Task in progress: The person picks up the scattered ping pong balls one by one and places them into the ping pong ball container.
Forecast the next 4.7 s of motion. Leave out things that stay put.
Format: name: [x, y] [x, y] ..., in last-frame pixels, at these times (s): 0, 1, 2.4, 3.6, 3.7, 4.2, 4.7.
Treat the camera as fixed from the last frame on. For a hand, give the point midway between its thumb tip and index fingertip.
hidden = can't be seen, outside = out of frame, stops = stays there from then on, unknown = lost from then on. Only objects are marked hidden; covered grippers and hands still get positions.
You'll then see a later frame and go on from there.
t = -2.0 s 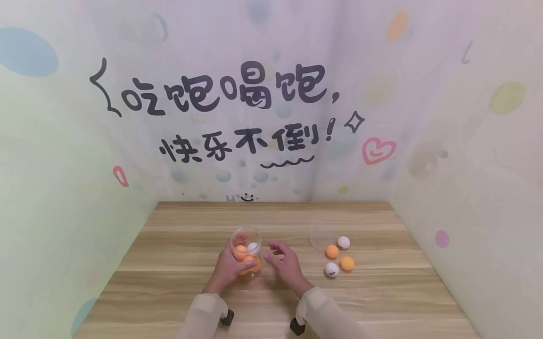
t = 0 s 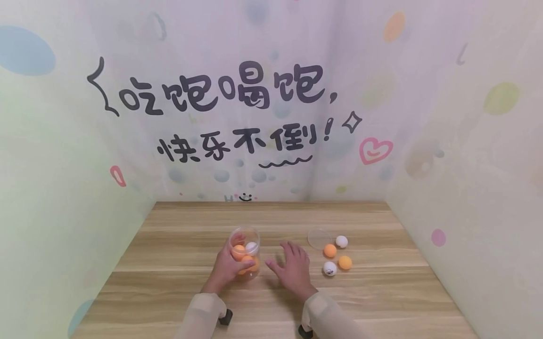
right hand: [273, 251] [287, 250] [298, 253] [304, 253] [304, 254] [301, 259] [299, 262]

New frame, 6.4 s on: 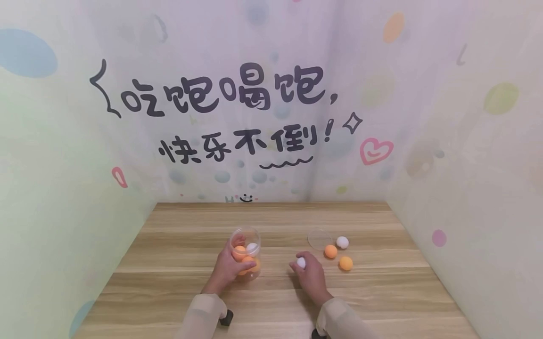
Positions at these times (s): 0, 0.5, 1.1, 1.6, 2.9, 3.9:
white ping pong ball with logo: [302, 263] [301, 263] [296, 263] [294, 261] [283, 254] [273, 246]
right hand: [293, 260] [291, 261] [288, 263] [288, 259] [279, 254] [272, 247]

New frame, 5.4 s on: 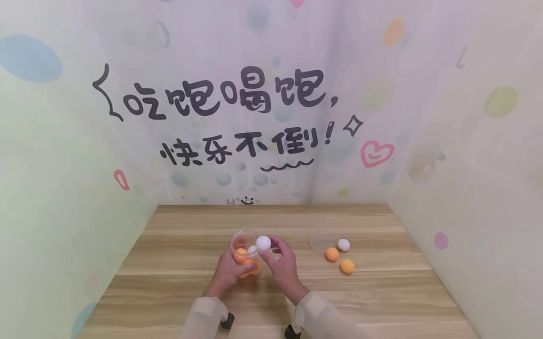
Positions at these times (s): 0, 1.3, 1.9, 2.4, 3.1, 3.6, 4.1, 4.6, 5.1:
white ping pong ball with logo: [264, 243] [255, 239] [243, 258] stops
right hand: [261, 243] [253, 239] [256, 242] [258, 242] [259, 247] [263, 249] [268, 251] [271, 253] [273, 255]

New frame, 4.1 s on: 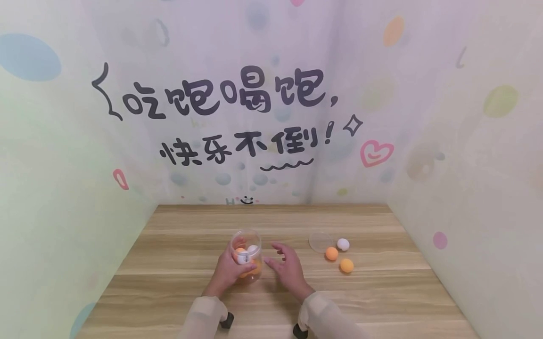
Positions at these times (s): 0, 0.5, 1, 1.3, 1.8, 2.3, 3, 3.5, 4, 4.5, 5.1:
right hand: [268, 251] [271, 253] [273, 255] [276, 255] [280, 255] [284, 254] [291, 251] [299, 250] [303, 250] [306, 249] [307, 250]

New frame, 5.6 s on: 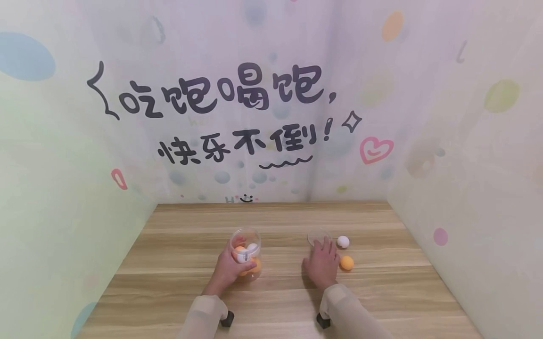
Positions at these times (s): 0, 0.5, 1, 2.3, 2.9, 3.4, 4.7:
orange ping pong ball: hidden hidden hidden [311, 252] [304, 253] [298, 252] [287, 249]
right hand: [309, 249] [310, 251] [312, 252] [308, 252] [301, 250] [295, 251] [283, 248]

